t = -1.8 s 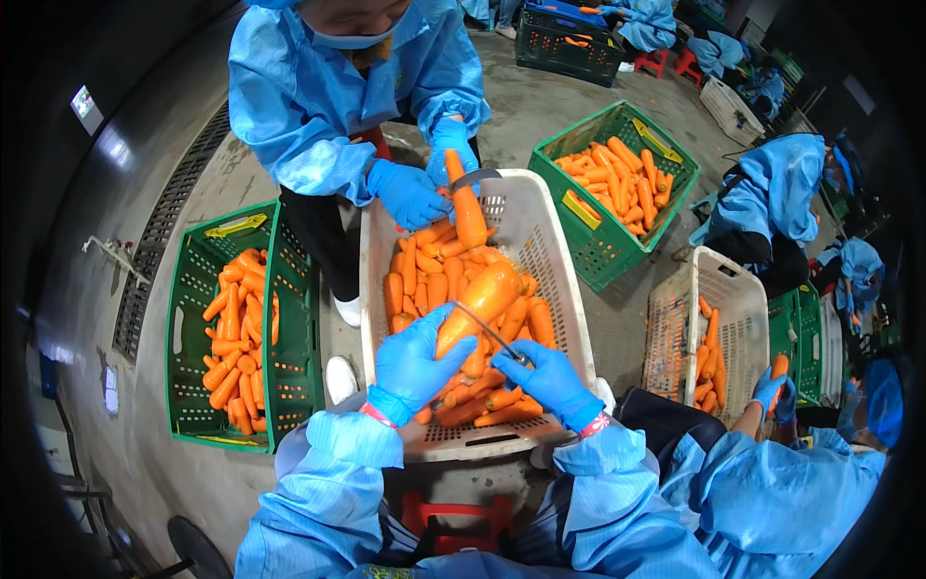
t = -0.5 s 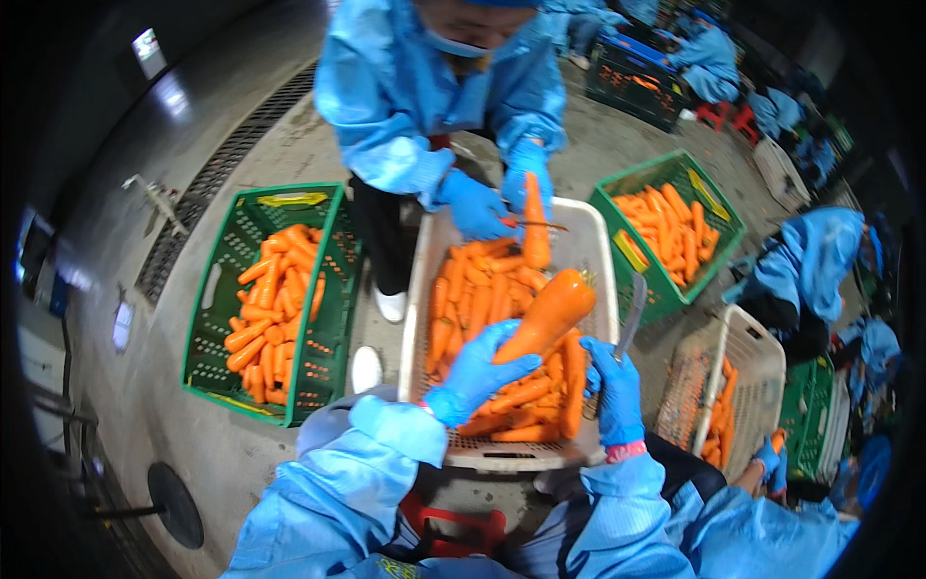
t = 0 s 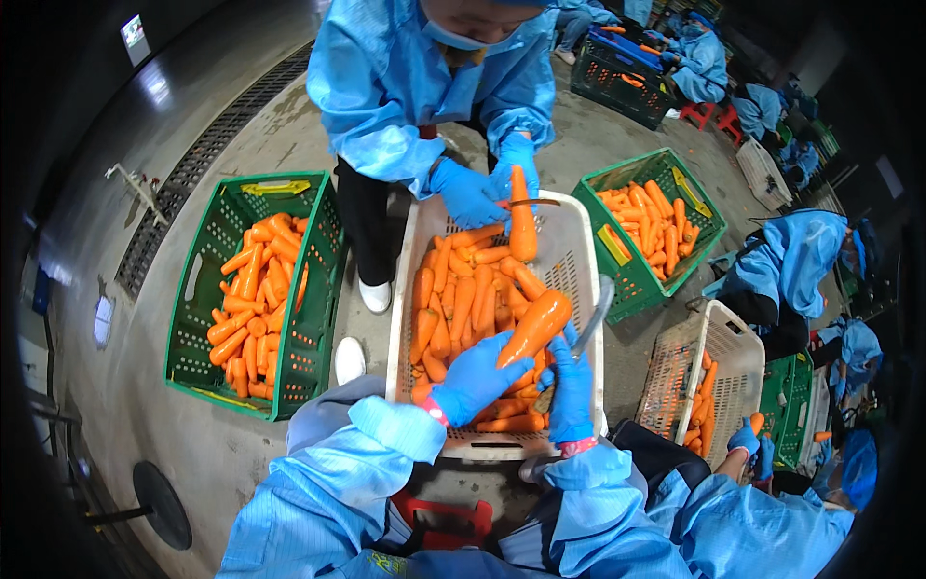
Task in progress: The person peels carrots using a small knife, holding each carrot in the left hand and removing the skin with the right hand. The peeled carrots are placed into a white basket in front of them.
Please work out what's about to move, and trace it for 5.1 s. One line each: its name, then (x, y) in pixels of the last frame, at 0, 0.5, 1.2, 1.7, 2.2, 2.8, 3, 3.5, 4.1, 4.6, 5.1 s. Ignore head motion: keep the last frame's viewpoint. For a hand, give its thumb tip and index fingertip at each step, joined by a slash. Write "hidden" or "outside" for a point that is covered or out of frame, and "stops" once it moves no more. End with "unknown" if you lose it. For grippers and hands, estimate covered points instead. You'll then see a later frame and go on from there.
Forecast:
small curved knife: (587, 330) (543, 372) (634, 327) (611, 361) (644, 342) (619, 337) (614, 337) (639, 334) (610, 322) (632, 322) (637, 319)
thick orange carrot: (534, 331) (509, 369) (619, 295) (686, 243) stops
tapered yellow-orange carrot: hidden hidden hidden hidden hidden hidden hidden (481, 387) (495, 374) (480, 362) (463, 351)
long orange carrot: hidden hidden hidden hidden hidden hidden hidden (532, 376) (529, 371) (544, 371) (558, 350)
left hand: (534, 365)/(520, 334) (513, 336)/(502, 294) (503, 363)/(504, 353) (476, 370)/(472, 361) (511, 413)/(505, 401) (510, 431)/(507, 411) (510, 434)/(508, 413) (485, 378)/(493, 371) (492, 344)/(520, 353) (498, 323)/(524, 337) (469, 307)/(494, 318)
right hand: (555, 343)/(561, 327) (531, 366)/(512, 375) (624, 321)/(607, 308) (623, 328)/(609, 313) (647, 321)/(630, 310) (624, 313)/(606, 298) (613, 313)/(596, 299) (634, 326)/(617, 309) (594, 323)/(573, 309) (608, 332)/(589, 314) (612, 322)/(601, 307)

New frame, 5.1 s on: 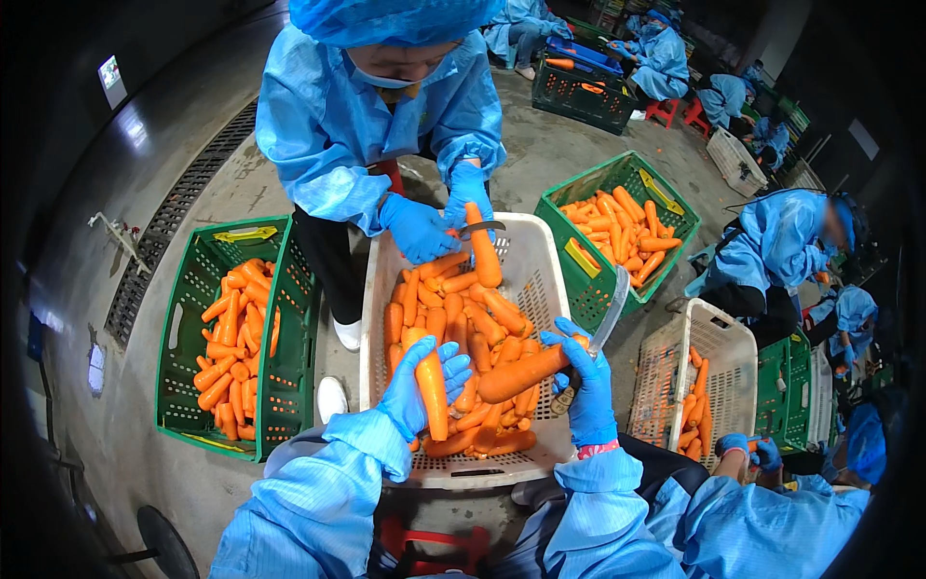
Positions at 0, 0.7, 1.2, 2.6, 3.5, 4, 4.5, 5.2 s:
small curved knife: (600, 333) (484, 426) (496, 442) (478, 363) (512, 344) (529, 332) (550, 328) (662, 333)
tapered yellow-orange carrot: (428, 384) (455, 384) (435, 346) (405, 344) (408, 344) (416, 350) (421, 361) (495, 352)
long orange carrot: (528, 372) (486, 390) (477, 357) (438, 330) (442, 332) (449, 343) (446, 366) (496, 346)
left hand: (429, 339)/(457, 347) (445, 355)/(505, 386) (456, 349)/(487, 354) (423, 330)/(443, 316) (428, 329)/(447, 316) (424, 323)/(459, 318) (420, 329)/(478, 335) (514, 318)/(519, 341)
right hand: (572, 340)/(562, 324) (482, 426)/(478, 391) (465, 440)/(453, 413) (455, 390)/(476, 359) (486, 373)/(487, 355) (500, 361)/(504, 362) (527, 354)/(536, 337) (631, 345)/(636, 328)

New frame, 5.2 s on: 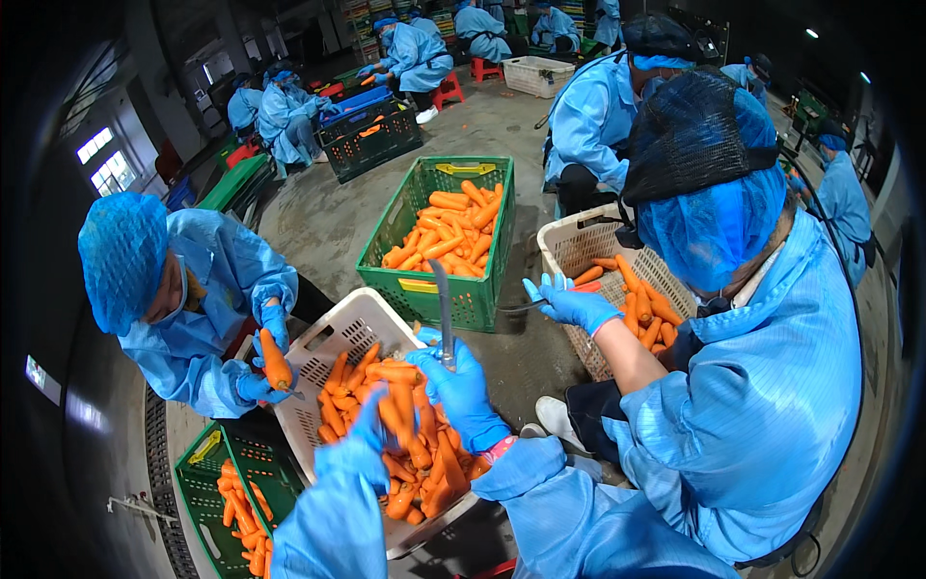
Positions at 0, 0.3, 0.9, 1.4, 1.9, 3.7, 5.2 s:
small curved knife: (446, 321) (450, 315) (399, 353) (408, 370) (415, 376) (386, 380) (404, 362)
tapered yellow-orange carrot: (389, 415) (405, 203) hidden hidden hidden hidden hidden
long orange carrot: (405, 405) (421, 207) hidden hidden hidden hidden hidden
large glossy orange carrot: hidden hidden hidden hidden hidden (376, 434) (374, 395)
left hand: (380, 383)/(404, 393) (375, 284)/(396, 284) (443, 476)/(438, 477) (465, 470)/(444, 473) (475, 470)/(452, 472) (339, 450)/(375, 434) (330, 446)/(376, 438)
right hand: (418, 355)/(421, 336) (422, 350)/(424, 330) (387, 388)/(389, 386) (392, 397)/(391, 395) (398, 405)/(397, 401) (367, 407)/(378, 383) (379, 383)/(392, 338)

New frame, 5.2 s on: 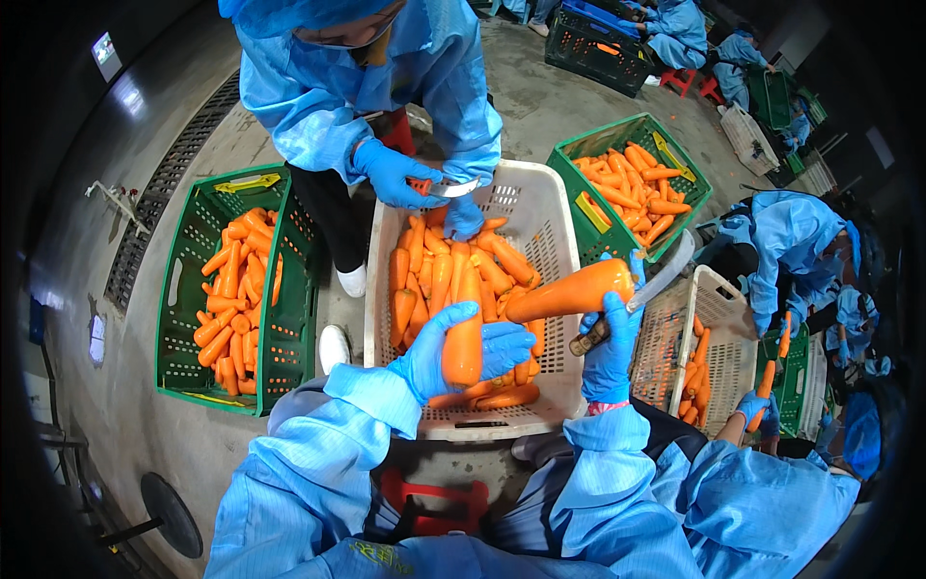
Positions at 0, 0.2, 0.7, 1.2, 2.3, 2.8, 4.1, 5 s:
small curved knife: (637, 297) (585, 301) (561, 305) (569, 307) (578, 284) (535, 290) (610, 320) (534, 310)
plump orange carrot: (463, 330) (473, 332) (457, 319) (466, 292) (452, 335) (468, 370) hidden hidden
large glossy orange carrot: (572, 294) (530, 312) (496, 331) (496, 308) (492, 350) (488, 390) (562, 298) (470, 316)
left hand: (471, 302)/(518, 327) (476, 307)/(516, 321) (453, 300)/(495, 303) (496, 348)/(483, 287) (475, 296)/(521, 328) (519, 377)/(519, 337) (528, 370)/(528, 321) (467, 316)/(497, 313)
right hand: (606, 296)/(630, 262) (545, 333)/(569, 272) (533, 334)/(510, 310) (557, 299)/(543, 294) (563, 307)/(542, 288) (514, 327)/(503, 297) (612, 302)/(593, 295) (520, 322)/(530, 308)

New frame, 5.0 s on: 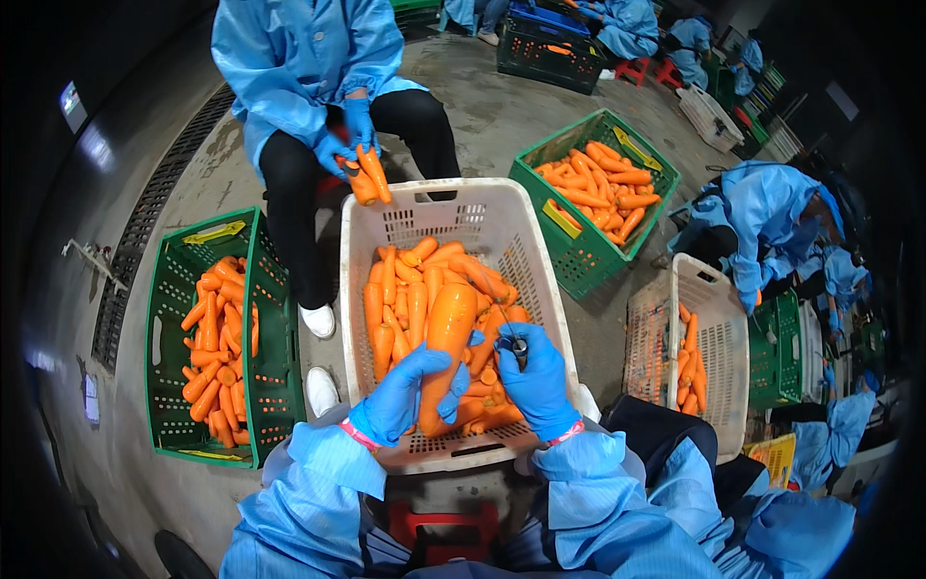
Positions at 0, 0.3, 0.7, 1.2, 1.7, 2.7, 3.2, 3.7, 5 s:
small curved knife: (511, 333) (470, 337) (466, 336) (469, 333) (477, 322) (481, 331) (479, 324) (526, 303) (459, 330)
large glossy orange carrot: (444, 352) (448, 357) (451, 357) (449, 346) (446, 366) (447, 374) (449, 372) (451, 352) (452, 356)
left hand: (441, 353)/(472, 344) (444, 350)/(457, 376) (452, 353)/(464, 371) (451, 347)/(463, 353) (452, 357)/(467, 364) (457, 369)/(469, 369) (456, 366)/(468, 374) (449, 351)/(484, 352) (453, 352)/(470, 360)
right hand: (498, 348)/(506, 331) (494, 360)/(495, 337) (497, 358)/(495, 339) (483, 359)/(487, 347) (489, 353)/(486, 367) (480, 359)/(476, 366) (485, 347)/(479, 373) (511, 332)/(507, 346) (498, 354)/(500, 351)

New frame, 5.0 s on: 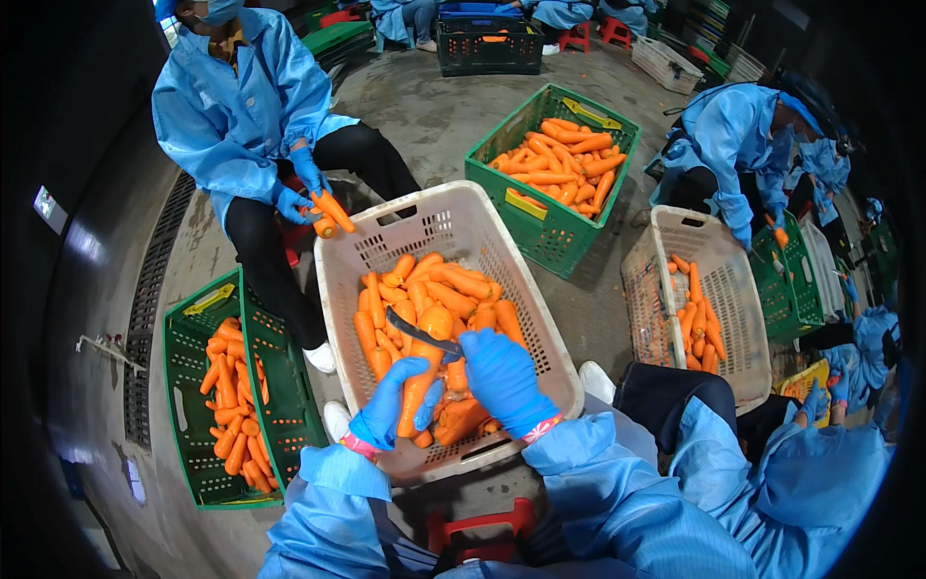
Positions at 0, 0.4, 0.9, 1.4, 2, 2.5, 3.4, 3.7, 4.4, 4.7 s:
small curved knife: (428, 339) (432, 333) (438, 332) (449, 339) (470, 309) (434, 342) (442, 342) (454, 325) (469, 326) (458, 324)
large glossy orange carrot: (422, 365) (429, 368) (417, 364) (422, 363) (416, 363) (413, 360) (423, 367) (408, 359) (407, 351) (415, 361)
left hand: (420, 361)/(442, 365) (419, 361)/(446, 379) (411, 354)/(445, 366) (420, 364)/(432, 383) (415, 357)/(446, 355) (404, 355)/(439, 356) (416, 364)/(440, 373) (403, 354)/(431, 366) (398, 350)/(432, 351) (410, 355)/(438, 358)
right hand: (471, 354)/(472, 350) (465, 352)/(469, 343) (464, 355)/(462, 337) (443, 346)/(458, 346) (469, 335)/(488, 333) (463, 356)/(470, 351) (450, 364)/(460, 355) (447, 356)/(455, 363) (458, 352)/(462, 370) (457, 350)/(465, 357)

